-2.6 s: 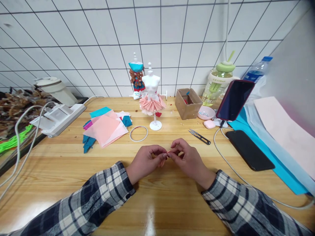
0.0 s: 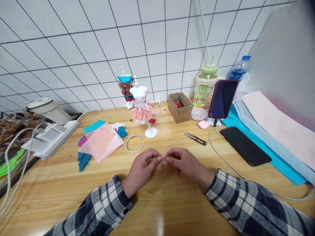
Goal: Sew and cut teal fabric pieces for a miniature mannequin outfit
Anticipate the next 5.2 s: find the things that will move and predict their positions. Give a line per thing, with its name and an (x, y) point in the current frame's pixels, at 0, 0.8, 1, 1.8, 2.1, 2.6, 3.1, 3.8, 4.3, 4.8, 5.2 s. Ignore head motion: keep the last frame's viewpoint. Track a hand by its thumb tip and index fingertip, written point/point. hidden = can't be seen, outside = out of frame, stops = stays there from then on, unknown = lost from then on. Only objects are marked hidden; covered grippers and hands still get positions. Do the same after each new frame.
pleated pink fabric piece: (162, 162) (164, 166) (159, 169) (162, 164) (163, 164) (164, 160) (163, 160) (164, 156) (167, 158) (169, 163) (168, 164)
left hand: (162, 157)/(161, 163) (160, 166)/(163, 170) (164, 162)/(164, 165) (162, 156)/(166, 164) (164, 159)/(163, 163) (162, 155)/(162, 156) (160, 156)/(161, 149) (166, 160)/(162, 146) (163, 156)/(160, 147) (162, 158)/(162, 147) (161, 155)/(162, 147)
right hand: (165, 159)/(166, 161) (170, 170)/(169, 173) (168, 167)/(167, 169) (165, 159)/(166, 159) (167, 156)/(164, 155) (166, 160)/(163, 148) (166, 161)/(160, 151) (169, 154)/(167, 144) (168, 154)/(166, 148) (167, 162)/(162, 153) (172, 160)/(165, 158)

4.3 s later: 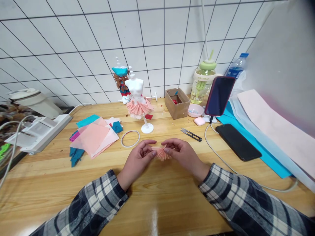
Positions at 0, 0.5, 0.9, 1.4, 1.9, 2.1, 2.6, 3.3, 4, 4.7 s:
pleated pink fabric piece: (162, 153) (164, 159) (163, 160) (162, 158) (161, 157) (160, 157) (160, 160) (158, 160) (163, 158) (164, 146)
left hand: (159, 151)/(156, 143) (157, 154)/(158, 142) (156, 150)/(157, 142) (157, 156)/(157, 142) (154, 152)/(154, 141) (155, 150)/(155, 141) (155, 154)/(155, 141) (154, 153)/(155, 141) (160, 153)/(159, 156) (134, 150)/(137, 143)
right hand: (164, 150)/(162, 143) (163, 157)/(157, 149) (167, 155)/(160, 154) (169, 154)/(160, 148) (169, 154)/(161, 155) (167, 154)/(161, 156) (167, 154)/(160, 158) (165, 157)/(161, 155) (162, 151)/(162, 151) (168, 153)/(165, 150)

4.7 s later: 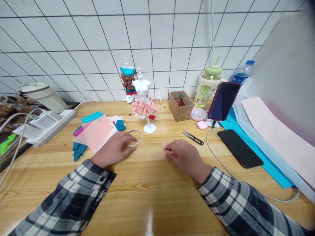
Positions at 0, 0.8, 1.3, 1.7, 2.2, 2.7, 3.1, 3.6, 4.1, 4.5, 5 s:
thin white tape roll: (133, 138) (152, 151) (150, 154) (150, 155) (147, 154) (148, 155) (151, 156) (134, 138) stops
left hand: (136, 149)/(139, 142) (155, 164)/(160, 164) (156, 167)/(160, 165) (159, 166)/(159, 164) (157, 164)/(154, 164) (155, 163)/(153, 165) (156, 159)/(155, 166) (136, 143)/(140, 141) (158, 157)/(157, 158) (157, 157)/(155, 161) (158, 159)/(163, 157)
right hand: (169, 154)/(167, 151) (166, 156)/(159, 144) (162, 160)/(161, 155) (161, 161)/(162, 154) (160, 161)/(160, 154) (162, 158)/(160, 148) (164, 156)/(162, 159) (166, 154)/(166, 155) (162, 159)/(164, 160) (163, 156)/(162, 155) (164, 157)/(161, 157)

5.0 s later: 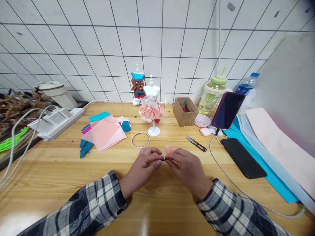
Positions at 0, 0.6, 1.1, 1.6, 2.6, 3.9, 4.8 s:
pleated pink fabric piece: (170, 150) (170, 150) (170, 150) (170, 150) (170, 150) (172, 158) (163, 161)
small white tape strip: (164, 157) (164, 161) (177, 143) (191, 105) hidden hidden hidden
left hand: (162, 161)/(167, 160) (164, 162)/(163, 163) (162, 164)/(162, 167) (161, 162)/(162, 165) (160, 161)/(162, 162) (161, 158)/(159, 146) (162, 156)/(163, 158)
right hand: (168, 160)/(165, 160) (167, 161)/(166, 163) (181, 142)/(181, 143) (194, 107)/(191, 106) (163, 159)/(162, 160) (176, 151)/(184, 126) (165, 157)/(181, 134)

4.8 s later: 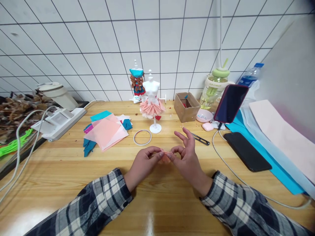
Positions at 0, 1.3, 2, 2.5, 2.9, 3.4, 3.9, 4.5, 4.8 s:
pleated pink fabric piece: (165, 157) (165, 160) (163, 160) (164, 163) (165, 168) (164, 156) (164, 157) (166, 155) (162, 155)
left hand: (165, 152)/(165, 154) (166, 156)/(168, 157) (163, 153)/(164, 156) (163, 156)/(164, 157) (167, 161)/(166, 163) (164, 158)/(160, 147) (166, 157)/(164, 159) stops
right hand: (168, 153)/(183, 130) (169, 154)/(170, 154) (170, 158)/(163, 152) (171, 155)/(166, 153) (166, 161)/(164, 158) (170, 152)/(171, 153) (167, 154)/(167, 156) (168, 153)/(166, 144) (166, 152)/(166, 154)

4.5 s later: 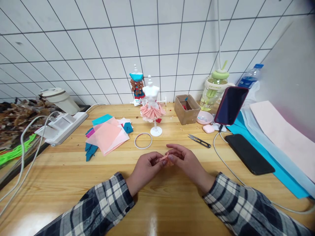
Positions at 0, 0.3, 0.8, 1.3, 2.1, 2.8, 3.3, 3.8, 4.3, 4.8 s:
pleated pink fabric piece: (166, 159) (163, 160) (156, 113) (158, 108) (161, 109) (164, 113) (167, 115) (158, 103) (154, 113) (151, 110)
white miniature mannequin with pink skirt: (153, 107) (153, 107) (150, 109) (152, 103) (159, 106) (162, 107) (164, 109) (154, 103) (149, 101) (148, 96)
left hand: (168, 161)/(166, 164) (168, 162)/(165, 165) (157, 128)/(155, 123) (159, 128)/(156, 133) (160, 130)/(157, 136) (161, 132)/(159, 137) (162, 132)/(164, 132) (159, 129)/(160, 134) (157, 127)/(158, 132) (159, 127)/(160, 135)
right hand: (169, 157)/(167, 148) (167, 157)/(167, 158) (163, 107)/(162, 109) (162, 105)/(161, 106) (165, 104)/(166, 104) (166, 105)/(170, 97) (166, 108)/(166, 109) (157, 112)/(154, 100) (161, 108)/(158, 101) (166, 102)/(162, 106)

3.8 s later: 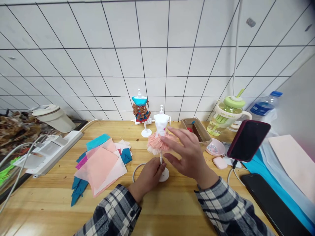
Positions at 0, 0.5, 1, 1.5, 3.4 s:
pleated pink fabric piece: (167, 142) (159, 141) (156, 140) (144, 136) (167, 187)
white miniature mannequin with pink skirt: (161, 137) (155, 135) (156, 133) (139, 131) (173, 207)
left hand: (165, 164)/(165, 168) (163, 161)/(163, 166) (165, 166)/(165, 173) (161, 163)/(163, 155) unknown
right hand: (166, 154)/(162, 138) (171, 152)/(167, 142) (177, 142)/(171, 143) (178, 176)/(176, 163) (158, 195)/(168, 176)

